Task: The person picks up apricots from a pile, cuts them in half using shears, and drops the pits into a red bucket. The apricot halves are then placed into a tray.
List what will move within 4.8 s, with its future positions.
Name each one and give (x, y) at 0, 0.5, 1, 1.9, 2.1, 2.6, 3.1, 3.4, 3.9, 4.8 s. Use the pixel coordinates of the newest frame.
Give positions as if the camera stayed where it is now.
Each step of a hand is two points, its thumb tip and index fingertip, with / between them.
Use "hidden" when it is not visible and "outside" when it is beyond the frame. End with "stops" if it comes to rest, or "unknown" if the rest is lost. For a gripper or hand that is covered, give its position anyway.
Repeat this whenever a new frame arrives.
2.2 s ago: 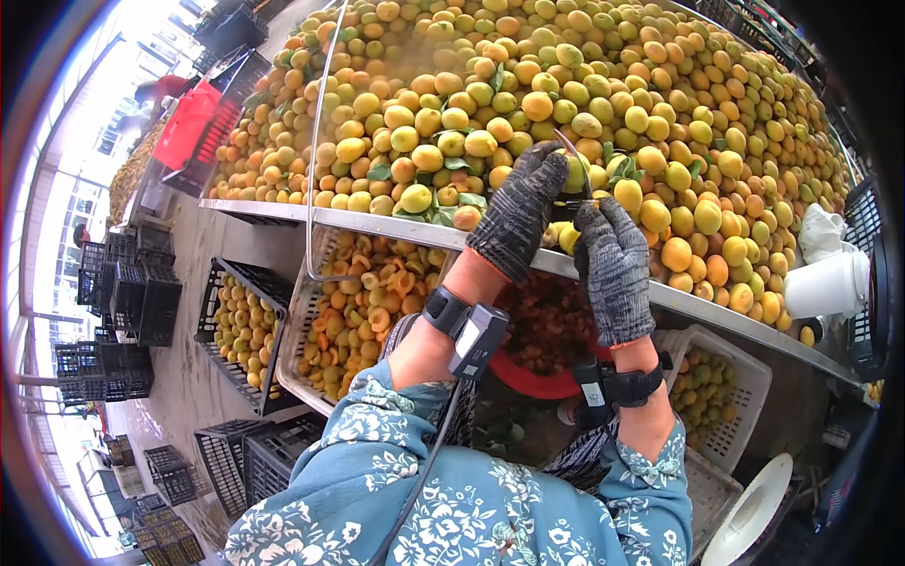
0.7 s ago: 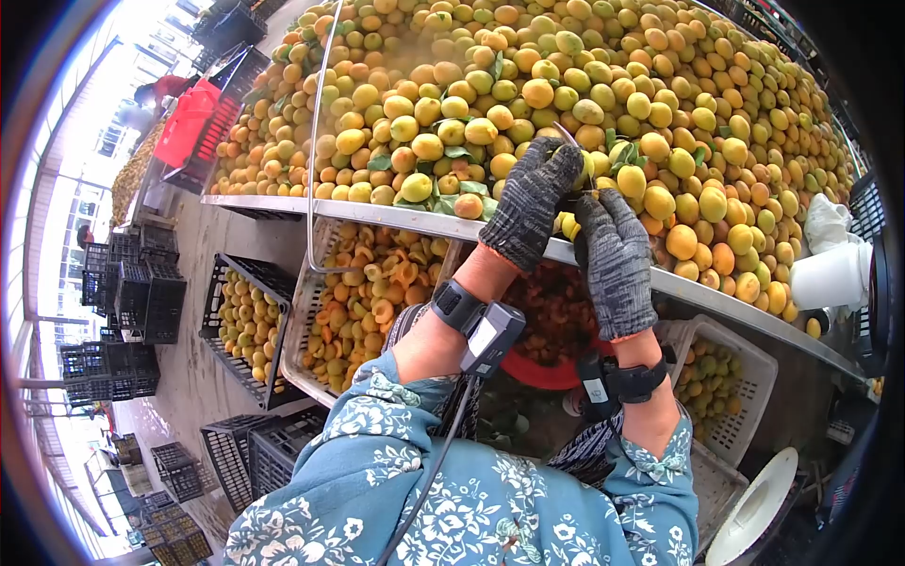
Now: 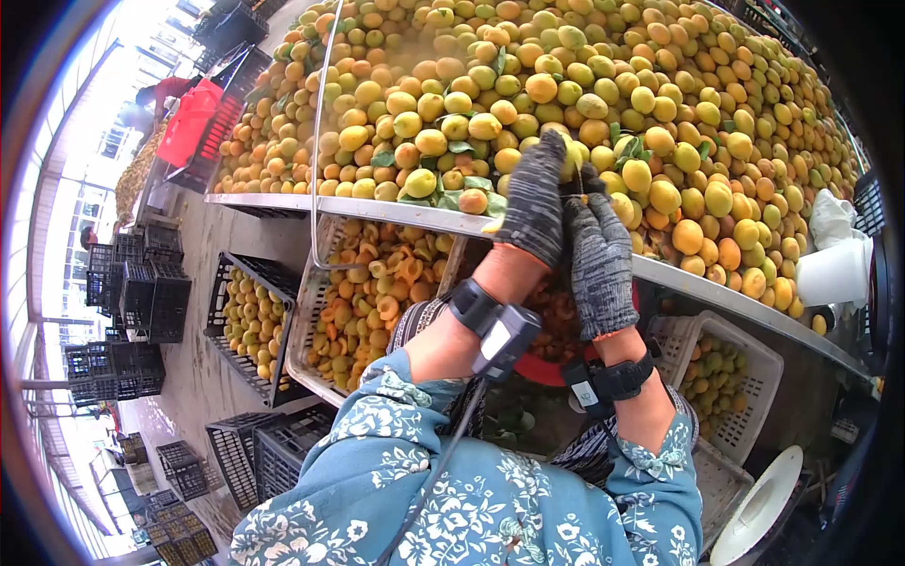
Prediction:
curved knife with red handle: (581, 187) (593, 182) (593, 179) (572, 193) (570, 192) (653, 167) (649, 175) (673, 176) (677, 178) (682, 184)
yellow-green apricot: (568, 156) (578, 157) (574, 159) (561, 167) (562, 164) (607, 192) (620, 206) (621, 212) (620, 216) (628, 197)
left hand: (552, 141)/(571, 144) (563, 152)/(568, 141) (551, 139)/(579, 150) (556, 141)/(572, 148) (549, 134)/(565, 144) (593, 157)/(614, 171) (608, 218)/(627, 185) (626, 241)/(636, 194) (607, 182)/(625, 185) (615, 208)/(617, 200)
right hand: (572, 201)/(565, 184) (588, 203)/(591, 188) (583, 207)/(581, 188) (565, 226)/(561, 197) (566, 235)/(559, 204) (621, 194)/(625, 176) (621, 219)/(631, 171) (627, 223)/(632, 181) (634, 216)/(630, 186) (637, 189)/(638, 171)

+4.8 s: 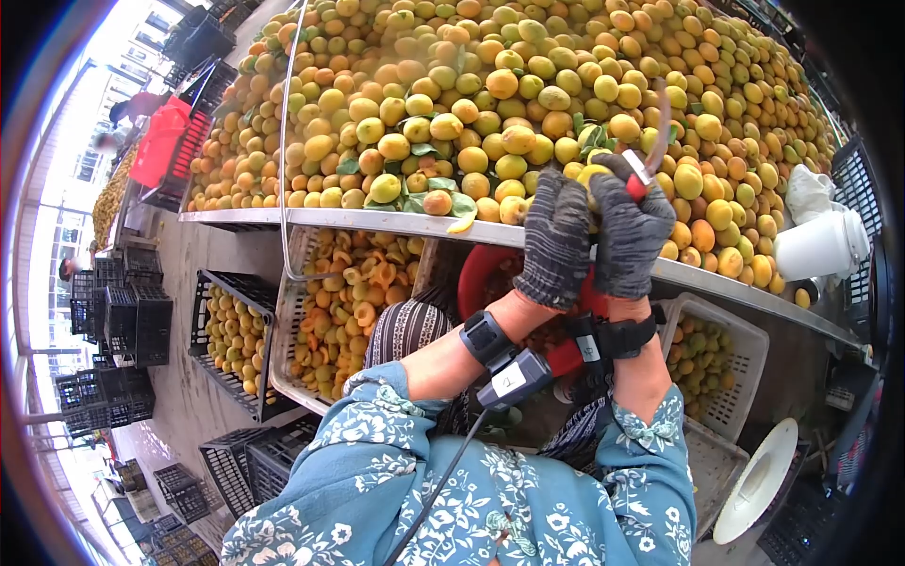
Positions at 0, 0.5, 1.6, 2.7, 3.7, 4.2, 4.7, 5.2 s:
curved knife with red handle: (645, 170) (662, 158) (627, 153) (715, 175) (652, 184) (678, 167) stops
yellow-green apricot: (591, 187) (604, 181) (561, 189) (595, 246) (584, 252) (581, 246) (578, 244) (575, 239)
left hand: (579, 198)/(581, 191) (574, 189)/(579, 170) (455, 196)/(467, 184) (590, 205)/(599, 213) (591, 246)/(605, 227) (588, 230)/(586, 211) (595, 236)/(590, 214) (587, 239)/(580, 198)
right hand: (599, 178)/(600, 160) (629, 169)/(609, 155) (584, 179)/(564, 158) (669, 163)/(650, 154) (589, 182)/(596, 159) (629, 156)/(619, 148) (631, 151)/(618, 145) (648, 149)/(620, 143)

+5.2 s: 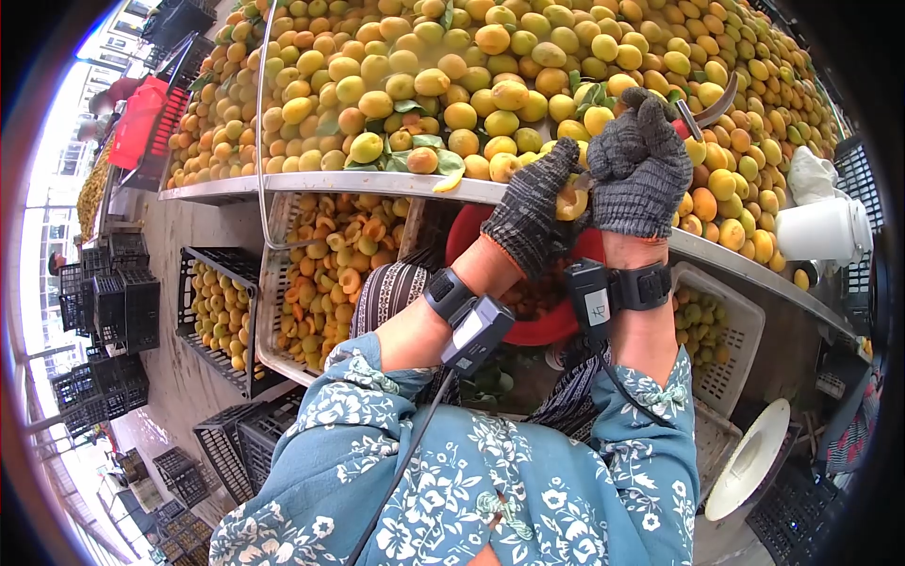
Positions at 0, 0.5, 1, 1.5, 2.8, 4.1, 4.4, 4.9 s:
curved knife with red handle: (690, 122) (732, 133) (731, 133) (731, 147) (717, 138) (714, 150) (703, 148) (665, 142)
yellow-green apricot: (571, 200) (588, 178) (575, 183) (585, 198) (581, 197) (579, 208) (574, 213) (570, 215)
left hand: (584, 199)/(577, 157) (597, 186)/(593, 161) (569, 138)/(585, 155) (572, 143)/(590, 164) (588, 175)/(588, 160) (596, 218)/(594, 154) (598, 215)/(589, 166) (581, 224)/(588, 166)
right hand: (656, 105)/(623, 98) (693, 112)/(666, 93) (685, 110)/(664, 95) (638, 124)/(653, 96) (679, 116)/(652, 97) (611, 147)/(633, 116) (622, 144)/(628, 111) (596, 128)/(590, 113)

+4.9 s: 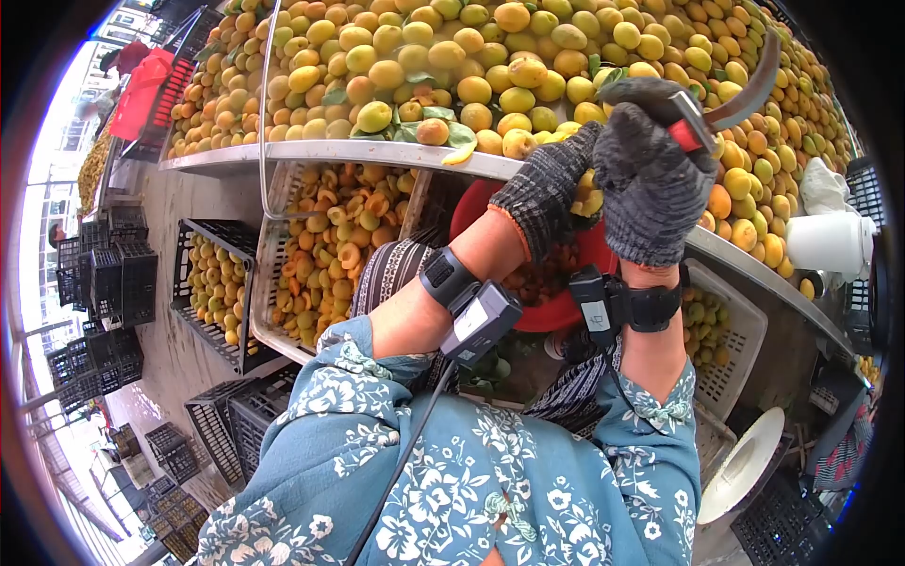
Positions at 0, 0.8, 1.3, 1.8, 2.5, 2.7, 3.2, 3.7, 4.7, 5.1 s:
curved knife with red handle: (696, 126) (756, 133) (745, 126) (736, 128) (725, 127) (732, 127) (728, 127) (728, 127) (707, 104) (713, 111)
yellow-green apricot: (587, 197) (602, 165) (594, 158) (593, 174) (593, 180) (605, 189) (601, 184) stops
left hand: (598, 207)/(608, 148) (628, 178)/(630, 146) (614, 177)/(618, 134) (609, 185)/(618, 149) (611, 183)/(608, 138) (618, 189)/(613, 147) (613, 171)/(605, 141) (621, 164)/(606, 154) (618, 144)/(606, 155) (608, 129)/(616, 144)
right hand: (626, 103)/(619, 88) (713, 101)/(692, 82) (691, 90)/(683, 85) (655, 99)/(663, 83) (660, 88)/(660, 86) (680, 97)/(663, 85) (691, 93)/(668, 94) (691, 99)/(672, 99) (651, 89)/(645, 80) (674, 94)/(654, 85)

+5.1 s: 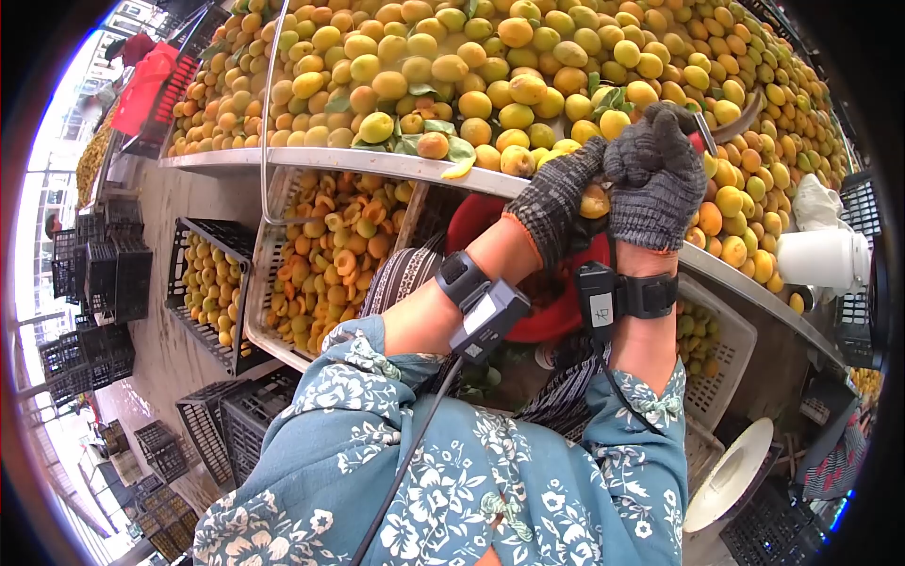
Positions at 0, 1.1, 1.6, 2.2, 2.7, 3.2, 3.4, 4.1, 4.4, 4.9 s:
curved knife with red handle: (707, 137) (705, 143) (729, 162) (589, 131) (636, 124) (637, 132) (626, 140) (755, 349) (746, 354) (664, 180)
yellow-green apricot: (594, 201) (610, 209) (597, 186) (566, 151) (571, 156) (523, 157) (414, 178) (323, 230) hidden hidden
left hand: (605, 150)/(612, 165) (623, 222)/(620, 187) (625, 222)/(606, 169) (591, 169)/(564, 140) (592, 175)/(572, 139) (523, 107)/(537, 130) (415, 139)/(426, 159) (327, 210)/(330, 211) (339, 209)/(335, 203) (621, 165)/(617, 169)
right hand: (670, 120)/(652, 110) (643, 146)/(646, 122) (703, 137)/(686, 139) (572, 160)/(587, 152) (600, 148)/(597, 138) (607, 154)/(599, 148) (608, 173)/(599, 151) (729, 352)/(730, 347) (723, 354)/(731, 347) (668, 196)/(678, 186)

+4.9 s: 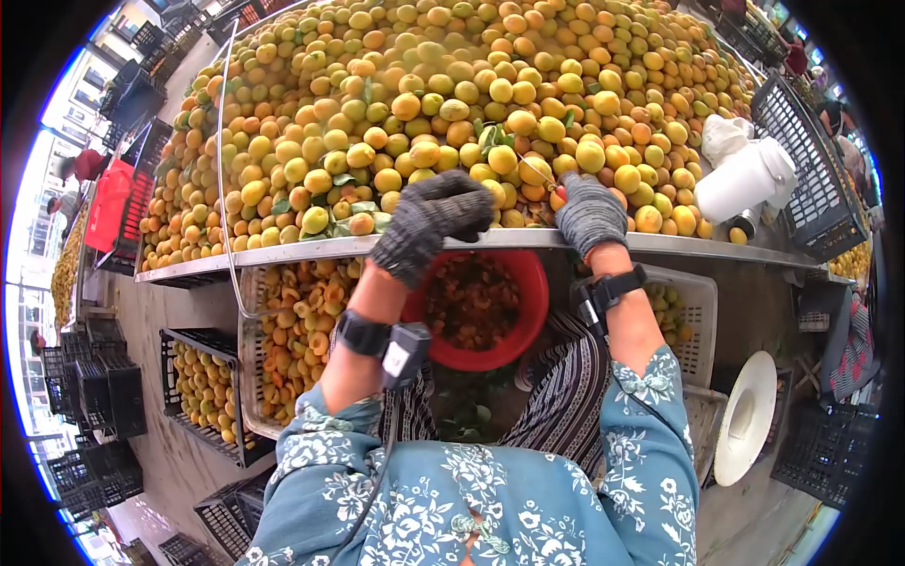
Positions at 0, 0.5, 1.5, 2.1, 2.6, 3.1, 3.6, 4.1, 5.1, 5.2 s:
curved knife with red handle: (556, 187) (536, 152) (465, 196) (463, 202) (464, 201) (469, 199) (477, 198) (458, 198) (557, 159) (562, 158)
orange apricot: (560, 200) (515, 190) (440, 166) (442, 165) (445, 163) (454, 163) (463, 167) (460, 175) (530, 190) (535, 186)
left hand: (484, 193)/(488, 197) (514, 216)/(504, 156) (409, 166)/(426, 141) (417, 158)/(431, 134) (416, 156)/(435, 141) (419, 151)/(439, 144) (424, 152)/(448, 150) (425, 151)/(444, 153) (486, 193)/(486, 166) (478, 185)/(485, 162)
right hand: (563, 199)/(571, 187) (514, 177)/(508, 171) (466, 201)/(460, 209) (463, 207)/(454, 209) (464, 213)/(457, 211) (467, 209)/(464, 206) (467, 216)/(469, 206) (453, 210)/(456, 189) (533, 184)/(516, 167) (541, 178)/(530, 170)

